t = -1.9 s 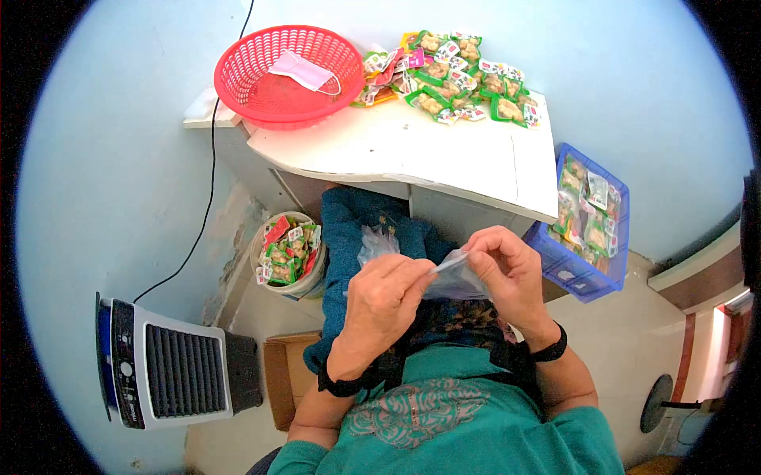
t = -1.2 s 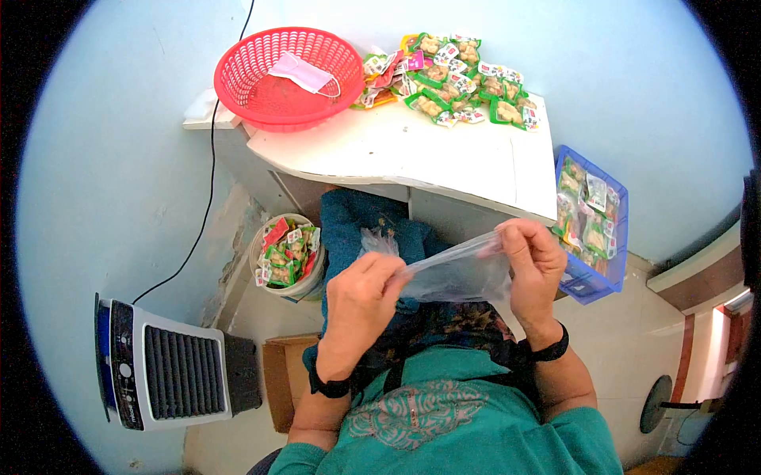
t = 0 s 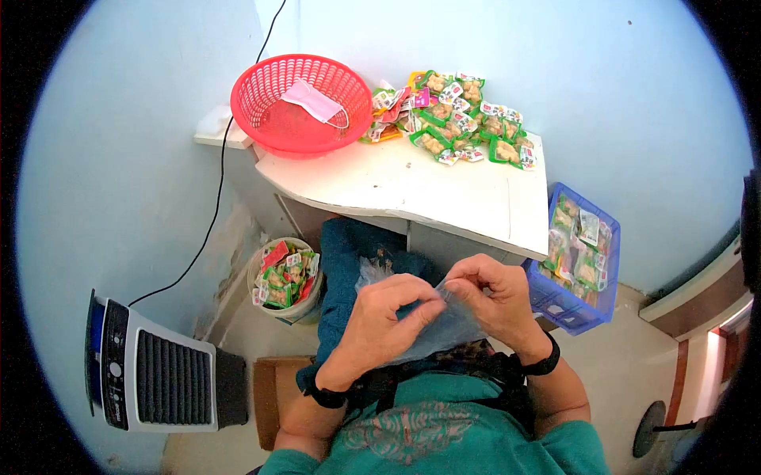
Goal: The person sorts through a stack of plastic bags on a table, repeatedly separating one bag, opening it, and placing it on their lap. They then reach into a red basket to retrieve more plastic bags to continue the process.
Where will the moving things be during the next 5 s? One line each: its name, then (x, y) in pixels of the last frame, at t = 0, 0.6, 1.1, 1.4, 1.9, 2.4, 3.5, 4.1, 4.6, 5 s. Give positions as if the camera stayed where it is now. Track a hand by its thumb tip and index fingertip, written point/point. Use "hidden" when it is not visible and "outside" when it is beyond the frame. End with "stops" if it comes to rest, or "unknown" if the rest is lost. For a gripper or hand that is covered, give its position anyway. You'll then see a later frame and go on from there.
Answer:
clear plastic zip bag: (438, 323) (408, 302) (400, 278) (403, 265) (451, 198) (453, 194) (444, 190) (430, 187) (416, 183) (426, 193)
left hand: (438, 306)/(435, 298) (367, 277)/(368, 280) (348, 232)/(354, 244) (346, 220)/(352, 232) (402, 152)/(400, 165) (410, 157)/(404, 148) (408, 171)/(395, 178) (388, 168)/(382, 171) (407, 162)/(403, 146) (409, 175)/(405, 160)
right hand: (445, 287)/(450, 275) (475, 321)/(475, 309) (469, 292)/(461, 292) (460, 285)/(455, 282) (513, 190)/(515, 184) (510, 188)/(515, 182) (470, 213)/(475, 189) (455, 216)/(458, 192) (437, 214)/(442, 189) (477, 191)/(482, 175)

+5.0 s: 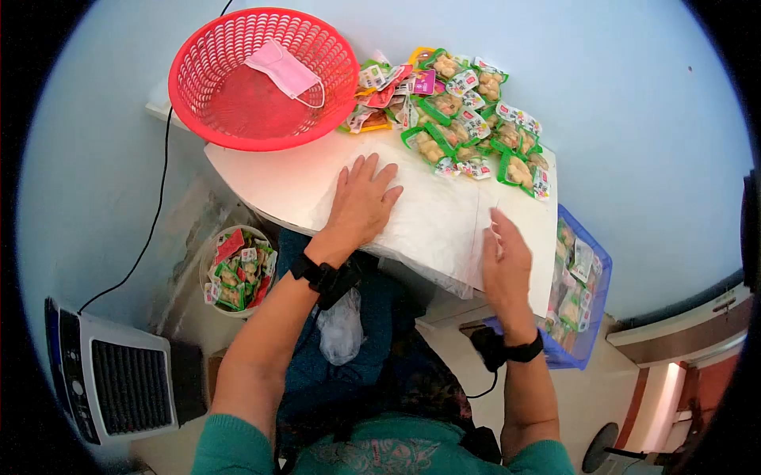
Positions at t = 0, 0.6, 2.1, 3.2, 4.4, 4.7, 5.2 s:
clear plastic zip bag: (414, 220) (423, 224) (409, 209) (395, 219) (403, 215) stops
clear plastic zip bag: (340, 329) (340, 329) (340, 329) (340, 329) (340, 329) (339, 318) (324, 326)
left hand: (395, 192)/(391, 169) (387, 188)/(385, 164) (377, 203)/(371, 184) (399, 193)/(393, 160) (348, 330)/(340, 310) (336, 351)/(331, 341) (293, 328)/(301, 332)
right hand: (482, 236)/(493, 213) (489, 218)/(505, 204) (429, 230)/(452, 195) (394, 210)/(401, 178) (495, 229)/(501, 206) (383, 344)/(380, 333) (364, 321)/(352, 319)

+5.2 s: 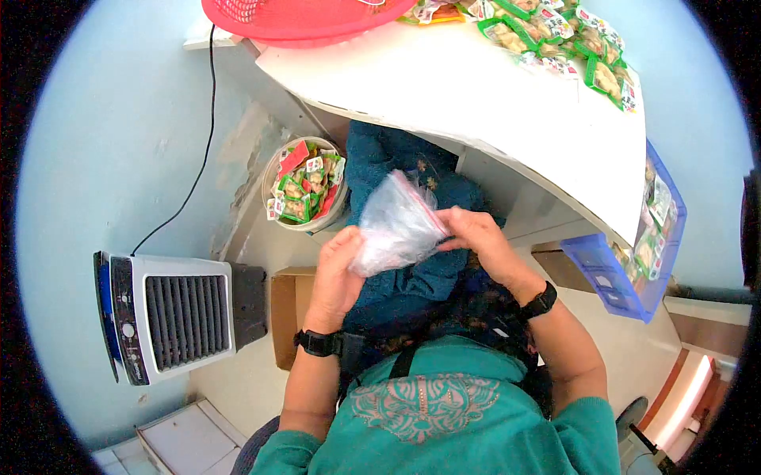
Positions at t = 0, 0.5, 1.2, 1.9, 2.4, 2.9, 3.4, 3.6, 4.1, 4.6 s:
clear plastic zip bag: (396, 228) (437, 237) (464, 231) (459, 250) (446, 250) (452, 241) (449, 244) (445, 242) (463, 214) (498, 197)
left hand: (359, 230)/(369, 234) (407, 225)/(421, 218) (373, 226)/(386, 218) (387, 230)/(394, 221) (331, 208)/(347, 213) (360, 228)/(375, 237) (363, 236)/(373, 241) (357, 231)/(365, 238) (352, 213)/(368, 213) (382, 216)/(382, 221)
right hand: (443, 222)/(428, 221) (459, 247)/(463, 193) (565, 178)/(541, 184) (550, 189)/(528, 202) (543, 199)/(525, 211) (562, 189)/(540, 201) (560, 193)/(538, 204) (558, 197)/(541, 201) (562, 222)/(553, 220) (599, 190)/(593, 178)

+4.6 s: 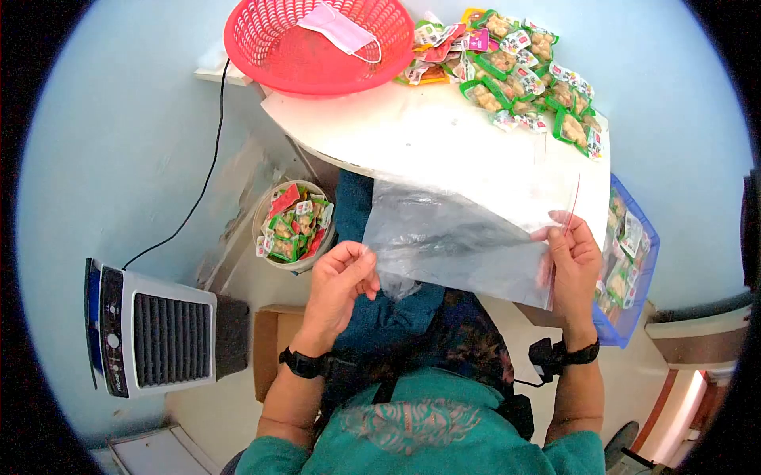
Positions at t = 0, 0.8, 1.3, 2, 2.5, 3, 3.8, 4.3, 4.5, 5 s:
clear plastic zip bag: (466, 237) (467, 158) (464, 158) (472, 166) (475, 169) (475, 164) (465, 161) stops
clear plastic zip bag: (398, 271) (398, 271) (398, 271) (398, 271) (398, 271) (398, 271) (398, 271) (398, 271) (404, 252) (408, 236)
left hand: (370, 253)/(370, 258) (396, 151)/(395, 159) (387, 149)/(374, 137) (439, 130)/(439, 113) (437, 139)/(437, 118) (445, 146)/(441, 119) (400, 105)/(404, 92) (392, 259)/(385, 245) (387, 257)/(383, 249) (355, 235)/(360, 237)
right hand: (556, 228)/(551, 218) (530, 158)/(540, 145) (524, 165)/(540, 139) (520, 172)/(531, 151) (539, 162)/(556, 131) (435, 130)/(446, 115) (489, 157)/(511, 134) (517, 153)/(537, 127) (481, 213)/(489, 179) (442, 250)/(444, 236)

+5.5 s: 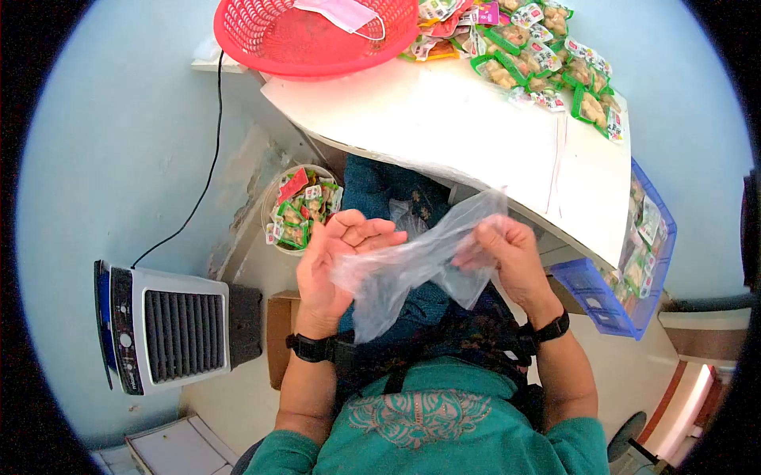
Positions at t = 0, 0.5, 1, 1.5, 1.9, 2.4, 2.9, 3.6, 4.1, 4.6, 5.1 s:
clear plastic zip bag: (416, 261) (425, 244) (420, 259) (454, 264) (458, 246) (441, 242) (475, 146) (484, 132) (483, 135) (484, 141) (482, 142)
left hand: (314, 224)/(363, 223) (357, 242)/(366, 235) (348, 250)/(342, 220) (319, 230)/(339, 232) (335, 235)/(355, 231) (342, 238)/(346, 235) (374, 154)/(361, 130) (405, 125)/(399, 102) (406, 122)/(400, 104) (476, 122)/(463, 97) (479, 132)/(465, 101)
right hand: (481, 226)/(470, 239) (501, 216)/(489, 231) (505, 225)/(501, 236) (491, 247)/(498, 256) (505, 239)/(511, 248) (527, 223)/(524, 228) (570, 157)/(564, 160) (545, 131)/(558, 117) (538, 138)/(556, 122) (540, 141)/(559, 123) (539, 125)/(556, 94)

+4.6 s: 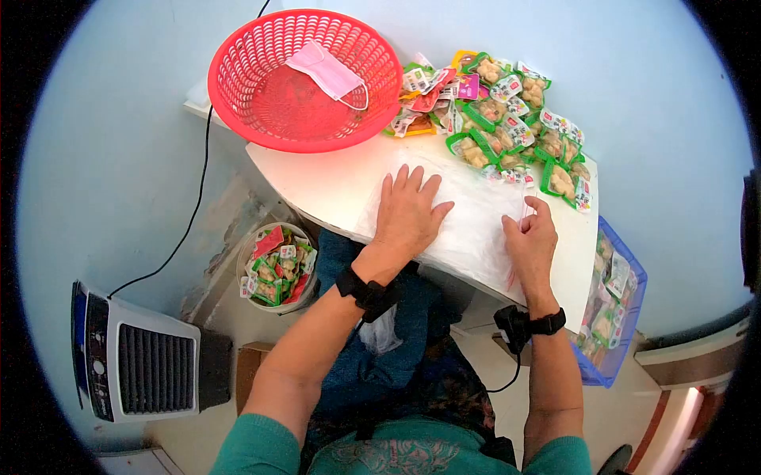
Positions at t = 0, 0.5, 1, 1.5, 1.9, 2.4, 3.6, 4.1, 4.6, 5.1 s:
clear plastic zip bag: (379, 330) (379, 330) (379, 330) (379, 330) (379, 330) (377, 315) (361, 317) (370, 338) (378, 362) (398, 379)
left hand: (446, 205)/(436, 180) (449, 214)/(437, 183) (450, 216)/(436, 182) (449, 213)/(433, 178) (362, 219)/(359, 208) (376, 306)/(364, 295) (323, 299)/(335, 291) (318, 296)/(339, 295) (325, 316)/(338, 322) (387, 336)/(384, 329)
right hand: (506, 221)/(526, 202) (505, 211)/(524, 181) (458, 226)/(480, 197) (467, 230)/(496, 200) (466, 230)/(496, 200) (483, 225)/(503, 197) (393, 329)/(395, 299) (430, 312)/(413, 320) (428, 353)/(423, 347) (427, 365)/(425, 362)

